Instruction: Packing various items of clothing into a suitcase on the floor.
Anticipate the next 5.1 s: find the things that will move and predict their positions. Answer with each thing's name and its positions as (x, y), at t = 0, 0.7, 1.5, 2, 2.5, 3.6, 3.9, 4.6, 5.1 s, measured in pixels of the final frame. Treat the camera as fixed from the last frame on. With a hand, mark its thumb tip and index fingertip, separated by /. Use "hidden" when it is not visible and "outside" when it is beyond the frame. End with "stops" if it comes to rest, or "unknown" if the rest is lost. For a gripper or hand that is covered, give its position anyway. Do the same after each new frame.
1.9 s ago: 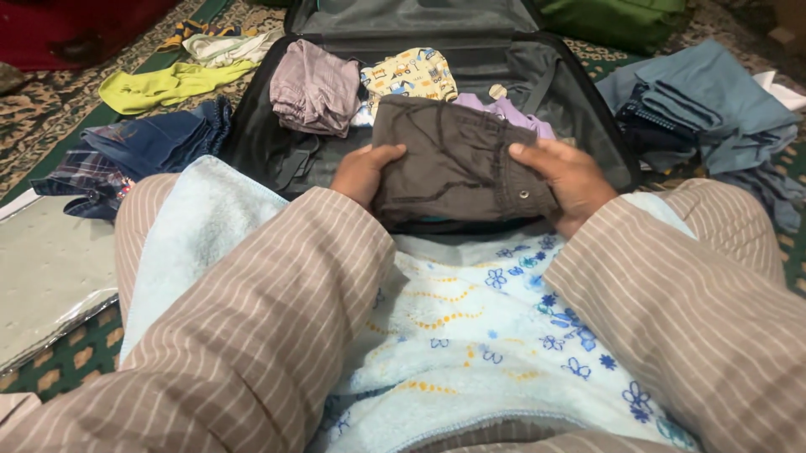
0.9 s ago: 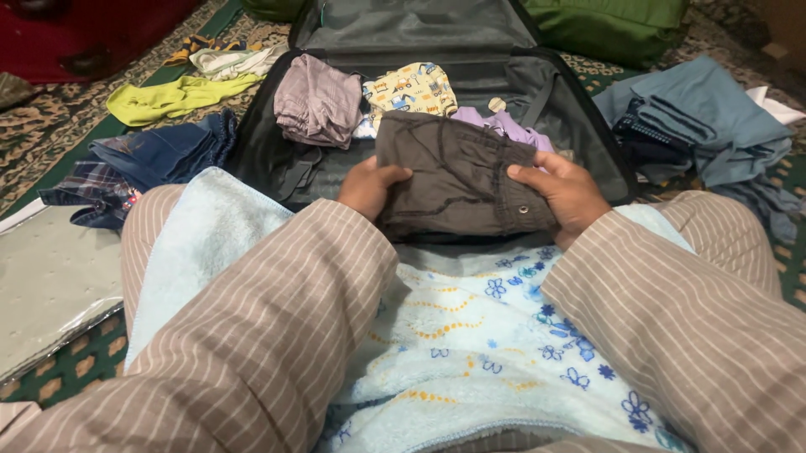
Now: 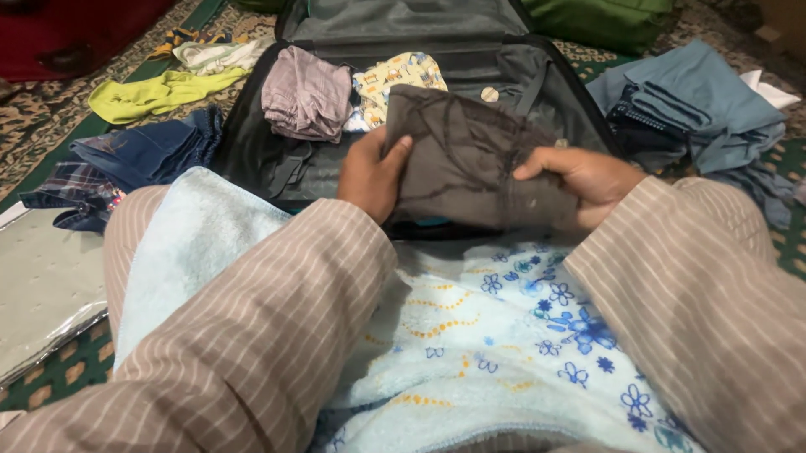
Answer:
dark brown shorts: (471, 161) (579, 75) (711, 40) (662, 118) (661, 97) (674, 87) stops
lilac long-sleeved shirt: (523, 140) (523, 140) (523, 140) (523, 140) (523, 140) (523, 140) (487, 126) (490, 133) (493, 126)
left hand: (406, 140)/(405, 132) (483, 110)/(486, 124) (516, 145)/(519, 138) (509, 160)/(511, 156) (507, 159)/(509, 156) (425, 147)/(416, 141) (436, 161)/(418, 147) (439, 163)/(442, 154) (441, 142)/(441, 131)
right hand: (525, 177)/(500, 181) (637, 112)/(635, 127) (726, 80)/(727, 94) (681, 149)/(688, 166) (590, 155)/(622, 126) (450, 162)/(467, 128) (447, 181)/(457, 139) (441, 191)/(458, 159) (471, 145)/(474, 137)

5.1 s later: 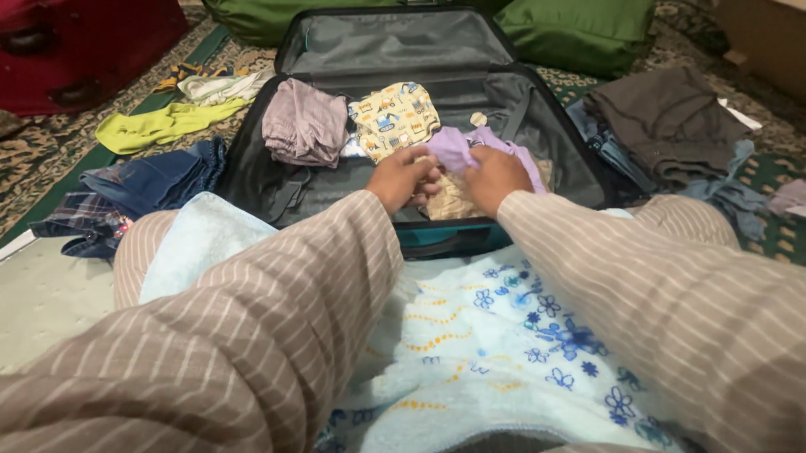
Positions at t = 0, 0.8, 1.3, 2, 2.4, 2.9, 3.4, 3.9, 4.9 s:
lilac long-sleeved shirt: (486, 154) (482, 175) (489, 164) (475, 218) (473, 213) (473, 219) (475, 211) (476, 213) (471, 181)
left hand: (433, 165)/(433, 154) (449, 174)/(428, 150) (427, 158)/(435, 149) (420, 206)/(410, 227) (421, 154)/(396, 174) (427, 145)/(409, 158) (425, 165)/(420, 167) (430, 151)/(421, 163) (422, 119)/(427, 102)
right hand: (464, 169)/(467, 160) (519, 179)/(534, 191) (539, 155)/(536, 158) (542, 189)/(565, 212) (516, 147)/(534, 181) (501, 153)/(492, 164) (504, 160)/(492, 154) (502, 138)/(487, 155) (526, 122)/(520, 104)

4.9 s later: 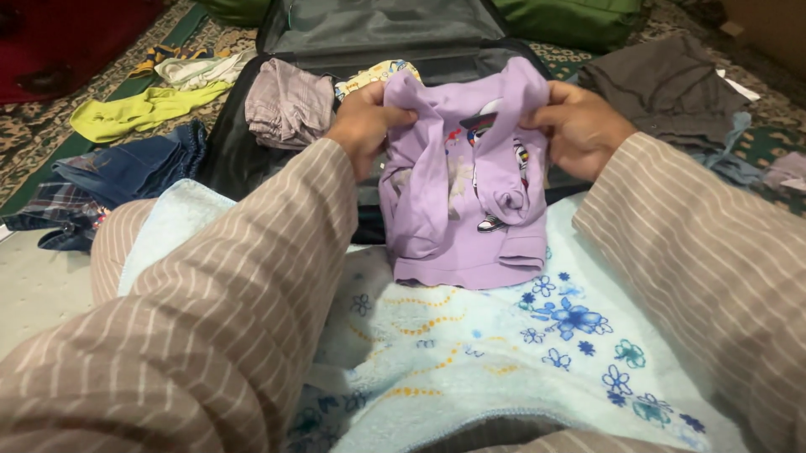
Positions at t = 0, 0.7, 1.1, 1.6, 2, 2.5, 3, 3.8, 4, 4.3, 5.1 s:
lilac long-sleeved shirt: (466, 180) (467, 171) (470, 193) (472, 231) (476, 230) (466, 187) (459, 186) (455, 180) (452, 185) (464, 172) (470, 200)
left hand: (414, 115)/(418, 98) (417, 108)/(414, 95) (396, 154)/(403, 142) (367, 231)/(390, 229) (422, 203)/(389, 203) (414, 137)/(414, 139) (412, 187)/(400, 180) (403, 149)/(404, 137) (400, 149)/(406, 135) (406, 144)/(411, 142) (430, 218)/(420, 190)
right hand: (523, 117)/(516, 98) (514, 100)/(510, 85) (539, 156)/(527, 139) (562, 231)/(551, 231) (522, 184)/(530, 179) (532, 130)/(526, 129) (516, 161)/(525, 126) (509, 144)/(495, 149) (500, 181)/(483, 164) (527, 139)/(503, 136) (518, 172)/(506, 169)

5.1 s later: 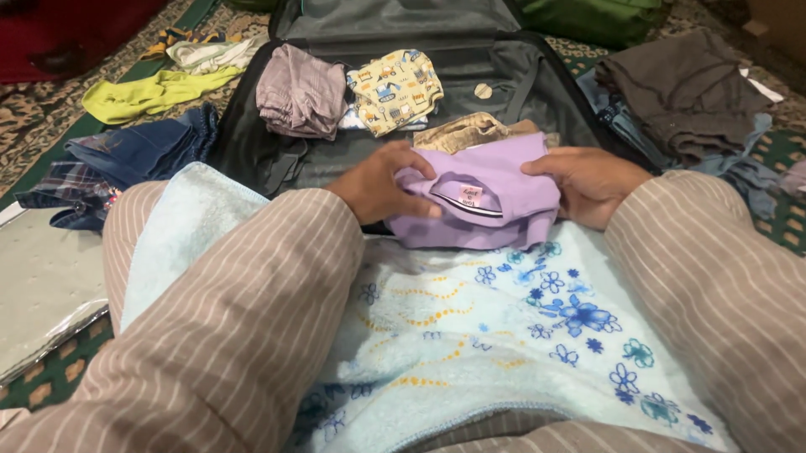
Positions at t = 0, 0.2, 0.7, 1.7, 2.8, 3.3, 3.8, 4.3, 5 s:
lilac long-sleeved shirt: (476, 194) (477, 197) (482, 197) (472, 192) (480, 168) (577, 87) (618, 72) (650, 74) (646, 79)
left hand: (435, 211)/(426, 183) (425, 208)/(425, 192) (429, 211)/(435, 195) (409, 161)/(408, 159) (422, 129)/(412, 126) (509, 100)/(518, 113) (553, 61)/(551, 69) (594, 48)/(590, 47) (620, 83)/(617, 66)
right hand: (525, 167)/(513, 164) (526, 165)/(513, 165) (528, 166)/(515, 169) (509, 176)/(494, 167) (521, 175)/(500, 150) (623, 91)/(592, 106) (676, 84)/(659, 79) (699, 99)/(702, 92) (622, 113)/(635, 95)

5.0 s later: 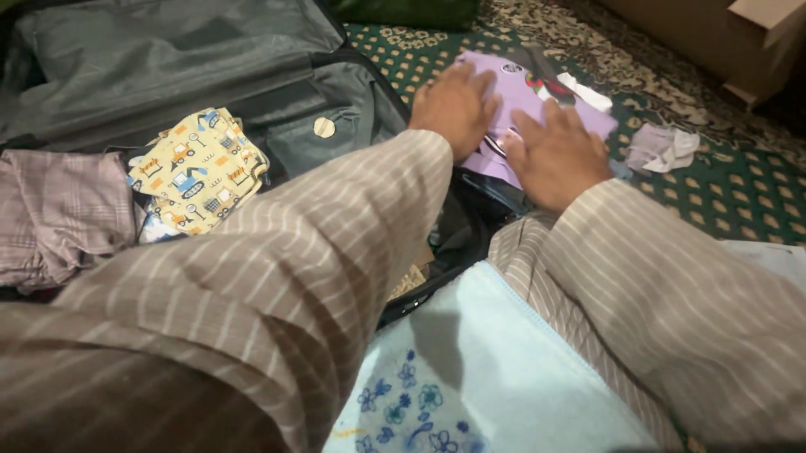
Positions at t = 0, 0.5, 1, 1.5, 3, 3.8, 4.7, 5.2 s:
lilac long-sleeved shirt: (529, 116) (525, 116) (588, 149) stops
beige patterned shorts: (408, 279) (408, 279) (408, 279) (408, 279) (343, 296) (379, 298) (380, 306) (396, 294)
left hand: (497, 97)/(489, 71) (479, 118)/(472, 89) (358, 200)/(347, 150) (284, 273)/(263, 221) (299, 254)/(211, 208) (262, 264)/(276, 243) (206, 286)/(189, 281) (231, 265)/(174, 208)
right hand: (508, 143)/(517, 112) (507, 144)/(517, 118) (376, 207)/(374, 159) (334, 255)/(330, 192) (311, 254)/(283, 209) (408, 208)/(385, 220) (436, 243)/(463, 224) (439, 209)/(461, 204)

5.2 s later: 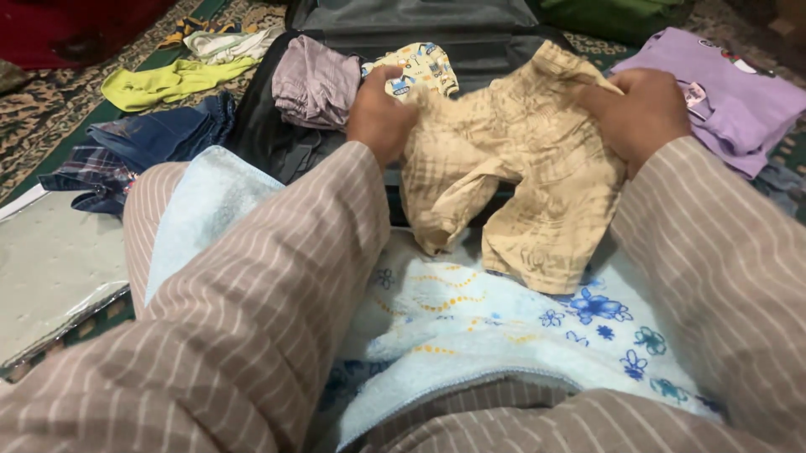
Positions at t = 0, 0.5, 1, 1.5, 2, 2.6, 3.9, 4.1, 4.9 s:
beige patterned shorts: (516, 161) (496, 167) (498, 212) (503, 156) (528, 138) (533, 142) (492, 171) (500, 174) (563, 82)
left hand: (420, 112)/(400, 72) (474, 77)/(459, 25) (466, 118)/(464, 141) (445, 107)/(462, 76) (501, 149)/(504, 148) (503, 195)/(515, 179) (460, 110)/(472, 110) (475, 114)/(489, 117) (463, 137)/(448, 165)
right hand: (569, 98)/(583, 109) (505, 88)/(507, 99) (468, 160)/(460, 158) (548, 89)/(506, 109) (542, 109)/(527, 93) (558, 100)/(542, 98) (545, 91)/(497, 125) (531, 116)/(497, 133) (591, 76)/(576, 50)

